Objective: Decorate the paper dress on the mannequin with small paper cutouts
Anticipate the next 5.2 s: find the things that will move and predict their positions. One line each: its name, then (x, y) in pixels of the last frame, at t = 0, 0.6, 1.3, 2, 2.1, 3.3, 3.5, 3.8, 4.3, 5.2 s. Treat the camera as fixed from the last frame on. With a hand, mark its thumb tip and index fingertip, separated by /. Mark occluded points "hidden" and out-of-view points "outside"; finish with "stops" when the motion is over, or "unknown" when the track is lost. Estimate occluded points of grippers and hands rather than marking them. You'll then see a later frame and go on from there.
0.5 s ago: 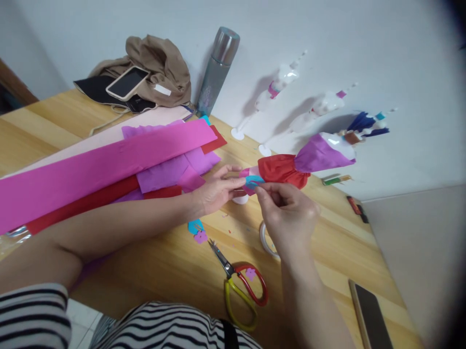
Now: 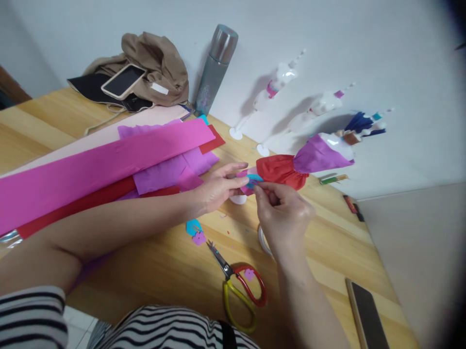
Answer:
left hand: (249, 179)/(249, 166) (253, 177)/(252, 163) (253, 178)/(254, 165) (253, 177)/(253, 164) (253, 175)/(253, 164) (257, 180)/(258, 164) (252, 175)/(252, 166) (248, 178)/(248, 168) (245, 175)/(238, 176) (244, 176)/(236, 182)
right hand: (258, 185)/(255, 189) (257, 185)/(255, 188) (259, 187)/(257, 184) (257, 191)/(254, 185) (260, 193)/(257, 186) (254, 199)/(248, 188) (258, 198)/(256, 188) (257, 197)/(254, 187) (256, 197)/(252, 185) (265, 195)/(264, 190)

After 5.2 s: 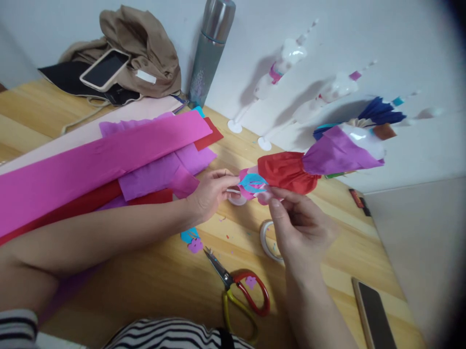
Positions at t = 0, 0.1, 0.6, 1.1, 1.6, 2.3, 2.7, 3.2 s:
left hand: (243, 177)/(234, 183) (241, 179)/(234, 184) (246, 173)/(238, 183) (241, 183)/(244, 182) (257, 173)/(253, 180) (257, 173)/(252, 179) (252, 171)/(254, 180) (244, 158)/(247, 180)
right hand: (267, 198)/(265, 192) (267, 199)/(265, 193) (257, 200)/(256, 185) (258, 203)/(253, 191) (258, 204)/(249, 197) (256, 204)/(249, 192) (257, 205)/(248, 196) (249, 206)/(241, 194)

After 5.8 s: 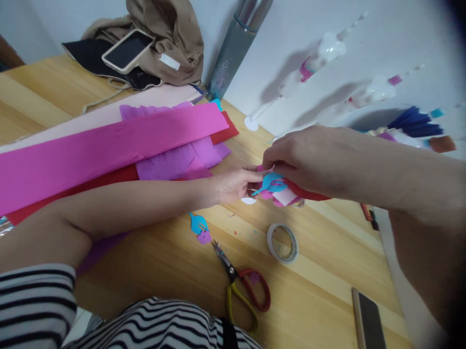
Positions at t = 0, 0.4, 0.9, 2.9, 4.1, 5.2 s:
left hand: (275, 178)/(271, 178) (269, 177)/(267, 177) (272, 172)/(267, 185) (257, 197)/(251, 193) (276, 178)/(260, 181) (270, 174)/(262, 180)

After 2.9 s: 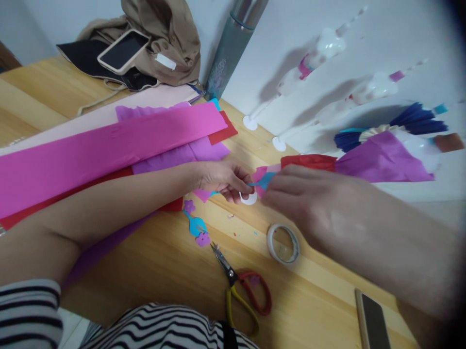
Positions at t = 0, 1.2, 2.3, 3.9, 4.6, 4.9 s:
left hand: (257, 199)/(250, 194) (275, 179)/(259, 183) (269, 175)/(261, 181) (264, 178)/(257, 180) (241, 156)/(250, 178) (237, 156)/(249, 177)

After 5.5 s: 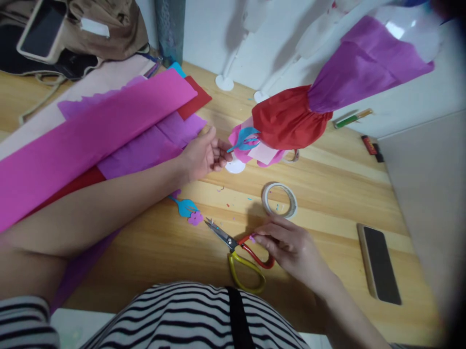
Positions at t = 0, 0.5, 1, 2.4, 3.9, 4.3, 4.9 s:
small purple paper flower: (253, 238) (236, 234) (221, 234) (218, 215) stops
white tape roll: (280, 201) (280, 201) (280, 201) (261, 196) (273, 185) (270, 188) (274, 190)
left hand: (213, 127)/(227, 146) (214, 128)/(227, 148) (217, 128)/(226, 149) (239, 182)/(245, 183) (252, 191)/(255, 191) (247, 190)/(256, 188) (254, 189)/(250, 199)
right hand: (254, 233)/(252, 240) (234, 230)/(235, 238) (224, 231)/(214, 235) (271, 213)/(268, 214) (275, 201)/(267, 202) (274, 201)/(267, 202) (278, 203)/(269, 205)

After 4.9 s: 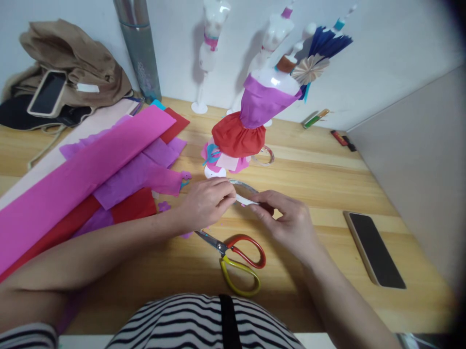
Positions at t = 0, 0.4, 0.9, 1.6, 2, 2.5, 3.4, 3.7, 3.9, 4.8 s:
white tape roll: (243, 193) (248, 197) (249, 198) (250, 196) (248, 191) (248, 194) (253, 201) (258, 201) (259, 198) (257, 190)
scissors with red and yellow handles: (228, 254) (228, 254) (228, 254) (228, 254) (228, 254) (230, 260) (284, 248) (285, 235) (285, 231) (285, 256)
left hand: (231, 194)/(229, 204) (236, 202)/(233, 204) (242, 201)/(239, 204) (240, 201)/(238, 204) (236, 196)/(235, 200) (239, 195)/(236, 200) (244, 208)/(236, 210) (250, 207)/(240, 209) (248, 203)/(239, 207) (246, 197)/(241, 202)
right hand: (251, 204)/(245, 207) (264, 204)/(259, 196) (254, 202)/(252, 199) (279, 206)/(271, 218) (295, 200)/(291, 204) (254, 271)/(226, 250) (270, 245)/(273, 226) (282, 236)/(278, 215) (286, 230)/(279, 211) (281, 264)/(260, 243)

